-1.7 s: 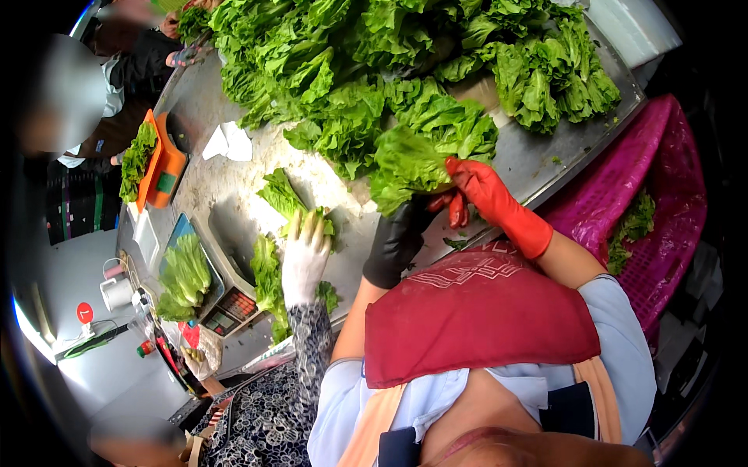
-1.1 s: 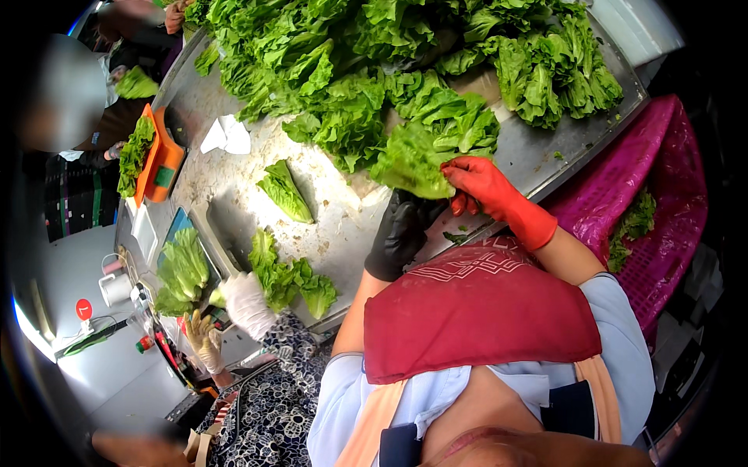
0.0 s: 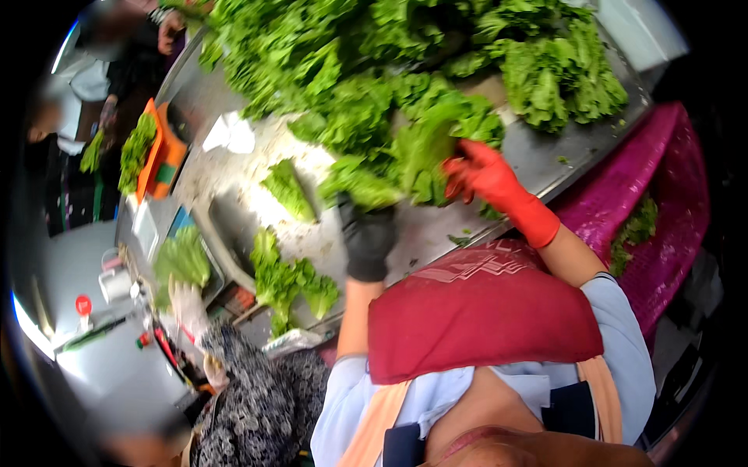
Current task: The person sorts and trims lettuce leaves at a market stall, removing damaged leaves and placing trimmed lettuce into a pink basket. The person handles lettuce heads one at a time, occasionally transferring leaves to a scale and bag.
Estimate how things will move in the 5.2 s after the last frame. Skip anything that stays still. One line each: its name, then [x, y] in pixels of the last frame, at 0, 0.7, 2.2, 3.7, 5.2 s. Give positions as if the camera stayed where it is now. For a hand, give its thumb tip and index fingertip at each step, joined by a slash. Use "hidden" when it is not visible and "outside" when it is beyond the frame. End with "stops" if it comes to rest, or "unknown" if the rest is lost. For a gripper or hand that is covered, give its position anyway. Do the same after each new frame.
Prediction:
green lettuce head: [360, 183] [344, 134] [344, 134] hidden hidden
green lettuce head: hidden [465, 108] [397, 154] [273, 202] [266, 206]
green lettuce head: hidden hidden hidden [366, 132] [420, 123]
left hand: [341, 202]/[348, 178] [391, 193]/[381, 160] [382, 198]/[406, 173] [340, 204]/[295, 192] [389, 183]/[393, 150]
right hand: [455, 167]/[443, 137] [474, 105]/[467, 66] [452, 169]/[432, 189] [390, 118]/[368, 111] [415, 173]/[410, 155]

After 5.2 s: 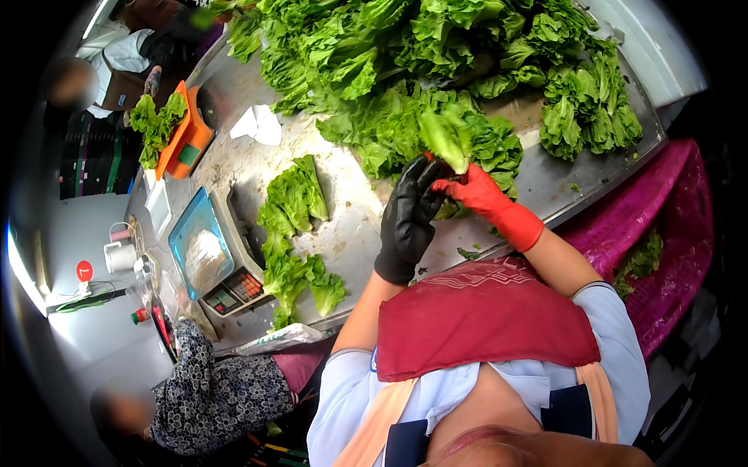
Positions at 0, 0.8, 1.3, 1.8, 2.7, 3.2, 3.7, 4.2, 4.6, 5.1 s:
green lettuce head: [444, 138] [458, 165] [452, 171] [445, 177] [430, 188] [415, 189] [331, 188] stops
green lettuce head: hidden hidden hidden hidden hidden hidden [425, 169] [417, 139] [412, 170] [472, 160]
left hand: [410, 190]/[417, 160] [442, 205]/[444, 187] [451, 212]/[453, 195] [446, 215]/[460, 196] [436, 228]/[459, 203] [427, 222]/[441, 196] [332, 208]/[308, 190] [384, 199]/[385, 176] [391, 180]/[412, 162] [394, 201]/[397, 168]
right hand: [435, 184]/[431, 167] [481, 167]/[490, 165] [482, 182]/[479, 181] [467, 203]/[466, 183] [463, 206]/[467, 182] [467, 193]/[460, 189] [438, 181]/[439, 165] [442, 159]/[439, 163] [460, 180]/[460, 156] [480, 158]/[444, 166]

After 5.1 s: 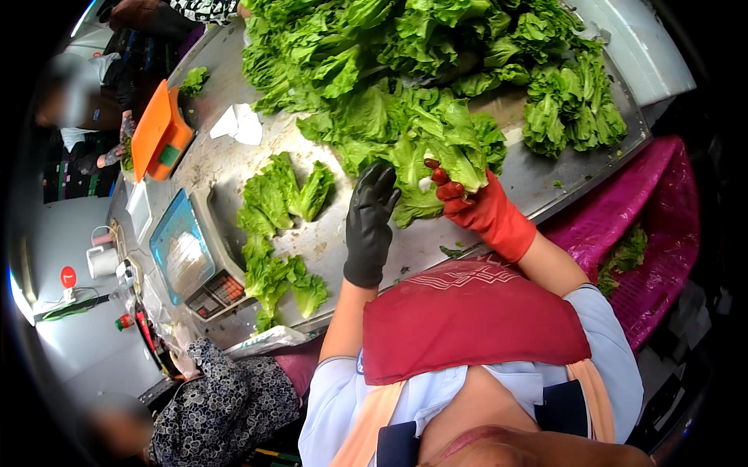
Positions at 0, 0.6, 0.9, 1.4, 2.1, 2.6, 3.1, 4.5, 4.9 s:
green lettuce head: [268, 198] [268, 198] [268, 198] [268, 198] [268, 198] [266, 199] [359, 176] [404, 180] [375, 179]
green lettuce head: [313, 191] [313, 191] [313, 191] [313, 191] [318, 159] [323, 171] stops
green lettuce head: [456, 158] [412, 164] [387, 173] [289, 175] stops
left hand: [376, 199]/[380, 166] [405, 204]/[379, 173] [399, 202]/[376, 174] [299, 185]/[264, 185] [337, 167]/[299, 154] [283, 213]/[272, 222] [353, 221]/[345, 216] [402, 196]/[402, 177] [375, 189]/[368, 167]
right hand: [463, 155]/[427, 163] [425, 189]/[417, 178] [418, 186]/[413, 165] [404, 197]/[392, 191] [407, 203]/[398, 205] [404, 213]/[396, 215] [364, 219]/[361, 191] [430, 166]/[420, 156] [444, 166]/[440, 151]

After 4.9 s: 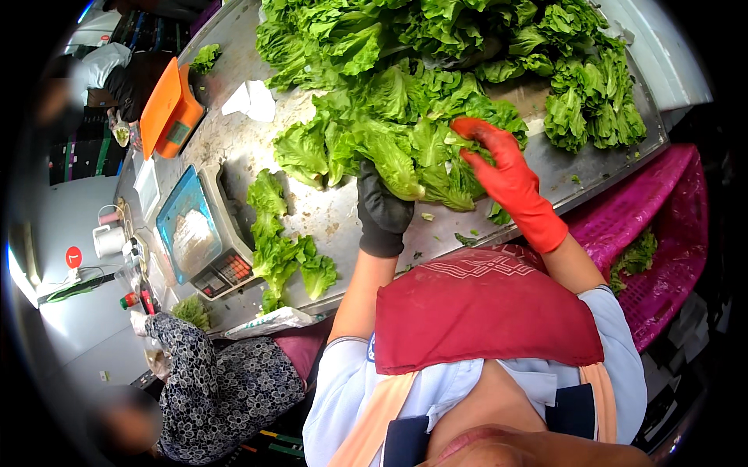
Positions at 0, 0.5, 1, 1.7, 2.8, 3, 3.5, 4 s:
green lettuce head: [392, 161] [410, 159] [408, 173] [413, 185] [413, 192] [393, 191] [399, 188] [408, 186]
left hand: [391, 171]/[384, 148] [412, 195]/[411, 168] [372, 167]/[400, 145] [423, 195]/[417, 165] [415, 195]/[416, 172] [381, 190]/[391, 168] [405, 188]/[410, 159] [396, 177]/[420, 166]
right hand: [464, 151]/[460, 135] [444, 187]/[446, 170] [447, 197]/[441, 182] [439, 217]/[440, 203] [461, 199]/[457, 192] [468, 190]/[463, 183] [448, 210]/[436, 192] [435, 233]/[430, 207]

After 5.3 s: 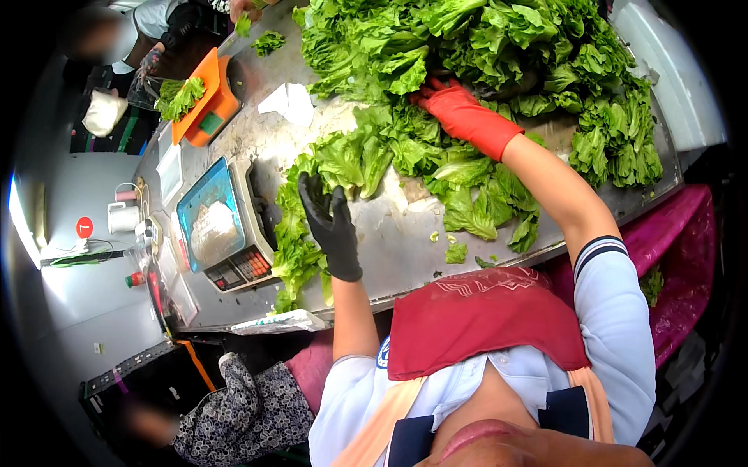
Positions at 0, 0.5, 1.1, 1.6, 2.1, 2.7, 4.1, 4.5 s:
green lettuce head: [411, 121] [464, 162] [460, 181] [442, 181] [461, 173] [456, 185] [324, 178] [328, 178]
left hand: [338, 191]/[305, 175] [435, 188]/[456, 175] [443, 211]/[449, 188] [411, 192]/[428, 175] [442, 211]/[452, 190] [443, 201]/[459, 195] [342, 190]/[308, 173] [404, 166]/[409, 145]
right hand: [443, 110]/[415, 96] [483, 160]/[460, 190] [481, 201]/[480, 208] [495, 174]/[476, 172] [489, 190]/[474, 202] [478, 200]/[473, 203] [465, 219]/[466, 223] [467, 199]/[460, 182]

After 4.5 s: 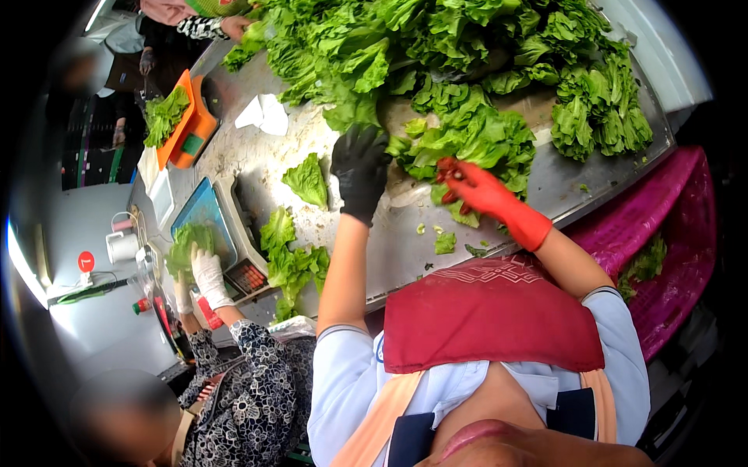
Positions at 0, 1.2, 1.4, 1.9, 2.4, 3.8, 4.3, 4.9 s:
green lettuce head: [428, 154] [427, 174] [430, 177] [431, 180] [430, 193] [427, 220] [429, 221] [440, 225]
left hand: [384, 160]/[386, 138] [426, 210]/[433, 192] [430, 209]/[434, 191] [430, 205]/[441, 195] [424, 219]/[433, 193] [426, 216]/[433, 195] [422, 223]/[428, 199] [430, 232]/[437, 197]
right hand: [452, 185]/[444, 169] [460, 170]/[445, 158] [470, 166]/[453, 161] [455, 187]/[452, 180] [469, 192]/[453, 178] [467, 196]/[451, 190] [471, 190]/[452, 186] [469, 198]/[461, 201]

